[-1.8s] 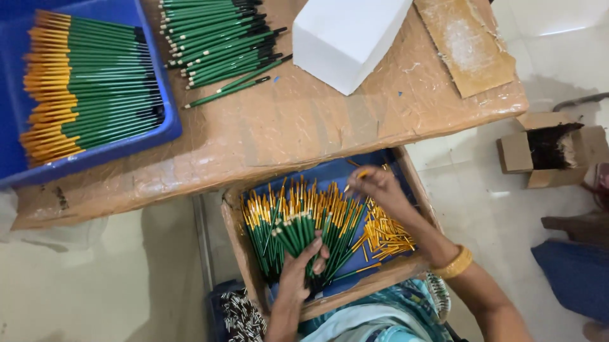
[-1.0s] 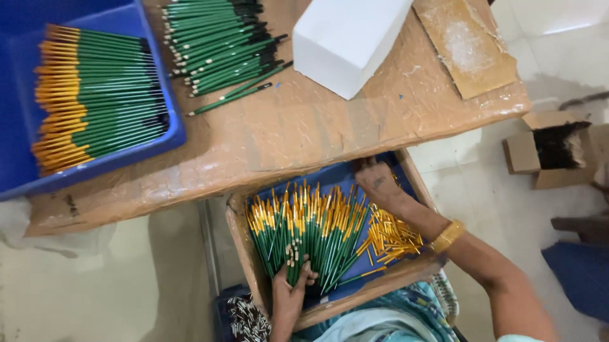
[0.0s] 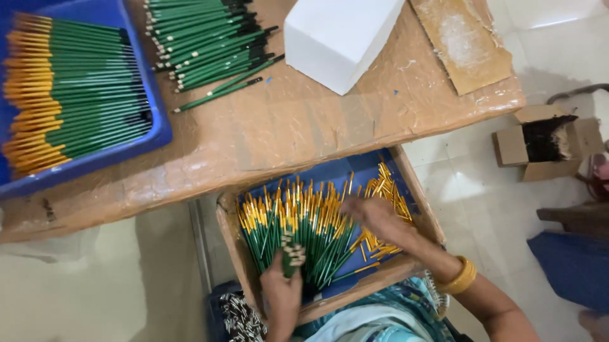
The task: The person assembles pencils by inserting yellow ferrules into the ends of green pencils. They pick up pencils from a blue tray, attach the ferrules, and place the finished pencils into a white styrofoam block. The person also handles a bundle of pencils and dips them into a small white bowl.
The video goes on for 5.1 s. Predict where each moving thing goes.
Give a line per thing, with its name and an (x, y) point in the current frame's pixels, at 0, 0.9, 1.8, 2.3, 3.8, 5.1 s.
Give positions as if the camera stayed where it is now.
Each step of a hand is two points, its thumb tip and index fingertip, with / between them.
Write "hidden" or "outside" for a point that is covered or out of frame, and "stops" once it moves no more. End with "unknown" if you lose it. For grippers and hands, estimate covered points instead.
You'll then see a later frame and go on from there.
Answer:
bundle of green pencils: (291, 257) (301, 243) (287, 251) (298, 244) (310, 250) (318, 265)
left hand: (299, 259)/(295, 248) (319, 242)/(324, 233) (302, 251)/(302, 240) (319, 244)/(322, 235) (321, 254)/(321, 242) (311, 273)/(311, 250)
right hand: (346, 210)/(345, 206) (352, 191)/(348, 195) (359, 166)/(358, 157) (346, 197)/(342, 202) (333, 214)/(332, 218) (338, 219)/(337, 223)

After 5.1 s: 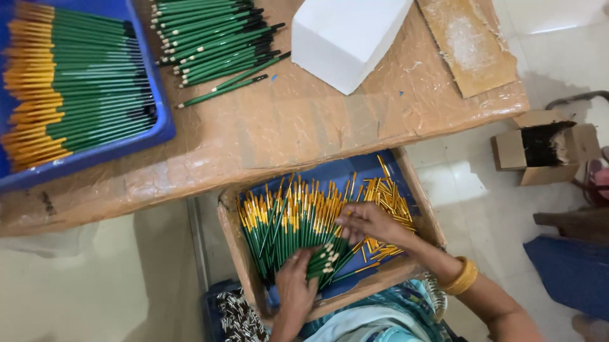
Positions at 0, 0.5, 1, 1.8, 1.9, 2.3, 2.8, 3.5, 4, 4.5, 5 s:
bundle of green pencils: (322, 261) (293, 250) (305, 242) (299, 243) (303, 243) (317, 255) (292, 253) (303, 249) (311, 256) (334, 245) (300, 244)
yellow ferrule: hidden hidden hidden (354, 183) (357, 192) (343, 209) hidden hidden hidden hidden hidden
left hand: (314, 269)/(316, 246) (310, 254)/(312, 241) (329, 245)/(330, 238) (318, 246)/(318, 234) (321, 243)/(325, 233) (327, 256)/(326, 239) (305, 257)/(306, 245) (322, 248)/(324, 239) (307, 262)/(310, 241) (328, 258)/(333, 236) (322, 245)/(318, 231)
right hand: (343, 216)/(342, 220) (361, 168)/(363, 160) (343, 210)/(342, 213) (358, 181)/(356, 177) (355, 190)/(351, 193) (342, 210)/(341, 215) (376, 175)/(377, 173) (347, 203)/(345, 207) (349, 213)/(353, 214) (378, 172)/(379, 170) (360, 191)/(357, 191)

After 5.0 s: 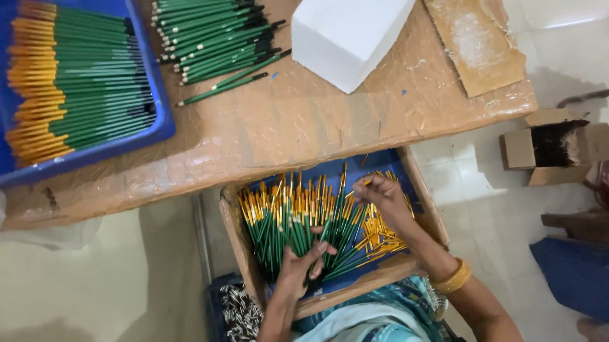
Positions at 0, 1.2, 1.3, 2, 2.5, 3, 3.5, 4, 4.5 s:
bundle of green pencils: (300, 241) (301, 240) (304, 237) (296, 251) (291, 243) (314, 236) (295, 249) (309, 238) (304, 250)
left hand: (321, 242)/(318, 228) (317, 244)/(320, 230) (318, 241)/(325, 229) (308, 254)/(310, 247) (309, 251)/(308, 236) (330, 241)/(334, 232) (305, 258)/(307, 248) (325, 242)/(330, 233) (311, 259)/(312, 249)
right hand: (359, 188)/(357, 188) (350, 190)/(347, 187) (351, 196)/(348, 197) (387, 188)/(378, 168) (375, 170)/(374, 162) (356, 201)/(353, 202) (362, 178)/(363, 156) (355, 196)/(352, 199) (371, 158)/(372, 151)

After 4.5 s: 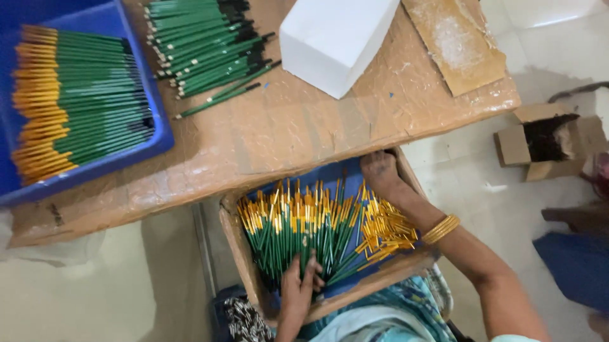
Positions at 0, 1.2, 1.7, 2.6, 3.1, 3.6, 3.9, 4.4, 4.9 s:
bundle of green pencils: (304, 258) (298, 263) (302, 247) (299, 262) (316, 248) (317, 263) (303, 259) (318, 245) (323, 247)
left hand: (312, 267)/(313, 257) (310, 266)/(306, 257) (314, 252)/(316, 238) (309, 268)/(306, 254) (322, 251)/(330, 241) (313, 267)/(315, 251) (305, 271)/(307, 263) (326, 246)/(329, 233) (330, 244)/(337, 237)
right hand: (365, 165)/(365, 158) (367, 172)/(375, 166) (365, 176)/(366, 169) (365, 186)/(367, 183) (352, 203)/(348, 206) (352, 212)/(353, 208) (377, 185)/(377, 182) (372, 174)/(374, 165) (359, 202)/(355, 206)

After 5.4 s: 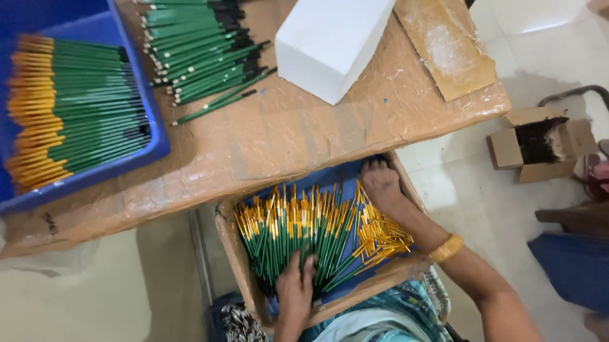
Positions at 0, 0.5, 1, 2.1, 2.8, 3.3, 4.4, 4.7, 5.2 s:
bundle of green pencils: (305, 259) (322, 249) (326, 250) hidden hidden hidden hidden hidden hidden
thick bundle of green pencils: hidden hidden hidden (213, 50) (220, 76) (313, 36) (406, 112) (422, 108) (391, 193)
left hand: (310, 261)/(306, 245) (317, 248)/(326, 239) (320, 251)/(328, 245) (300, 254)/(294, 243) (285, 190)/(274, 165) (294, 89)/(272, 53) (452, 130)/(442, 92) (446, 127)/(457, 57) (265, 140)/(262, 104)
right hand: (354, 180)/(366, 178) (344, 199)/(342, 202) (348, 206)/(348, 211) (215, 67)/(184, 17) (207, 78)/(193, 66) (310, 89)/outside (409, 117)/(422, 81) (381, 146)/(389, 96) (431, 253)/(412, 244)

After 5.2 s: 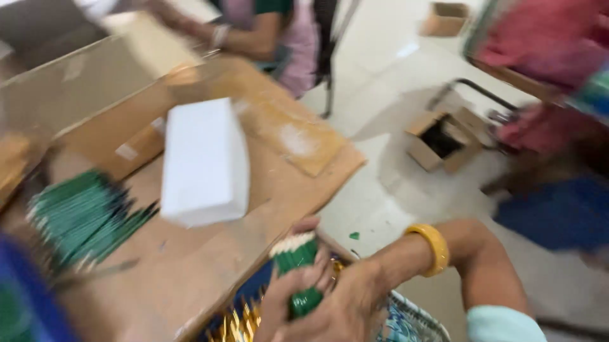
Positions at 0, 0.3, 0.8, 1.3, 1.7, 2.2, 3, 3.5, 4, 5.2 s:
white cardboard box cover: (205, 161) (205, 161) (217, 169) (136, 203) (65, 266) (63, 265) (127, 243) (166, 197) (218, 170) (218, 170)
thick bundle of green pencils: (299, 271) (315, 240) (297, 192) (267, 153) (204, 142) (206, 145) (206, 142) (270, 103) (292, 113) (299, 135)
left hand: (186, 278)/(171, 249) (153, 252)/(149, 234) (252, 208)/(172, 211) (156, 277)/(121, 275) outside/(131, 318) outside/(128, 309) (144, 324)/(149, 294) (165, 263)/(115, 261) (308, 205)/(281, 176) (326, 204)/(316, 190)
right hand: (308, 333)/(288, 336) (302, 274)/(302, 271) (273, 193)/(285, 188) (247, 144)/(259, 135) (179, 135)/(193, 132) (181, 138)/(192, 134) (183, 133)/(195, 128) (255, 80)/(264, 78) (269, 112)/(278, 103) (276, 118)/(287, 115)

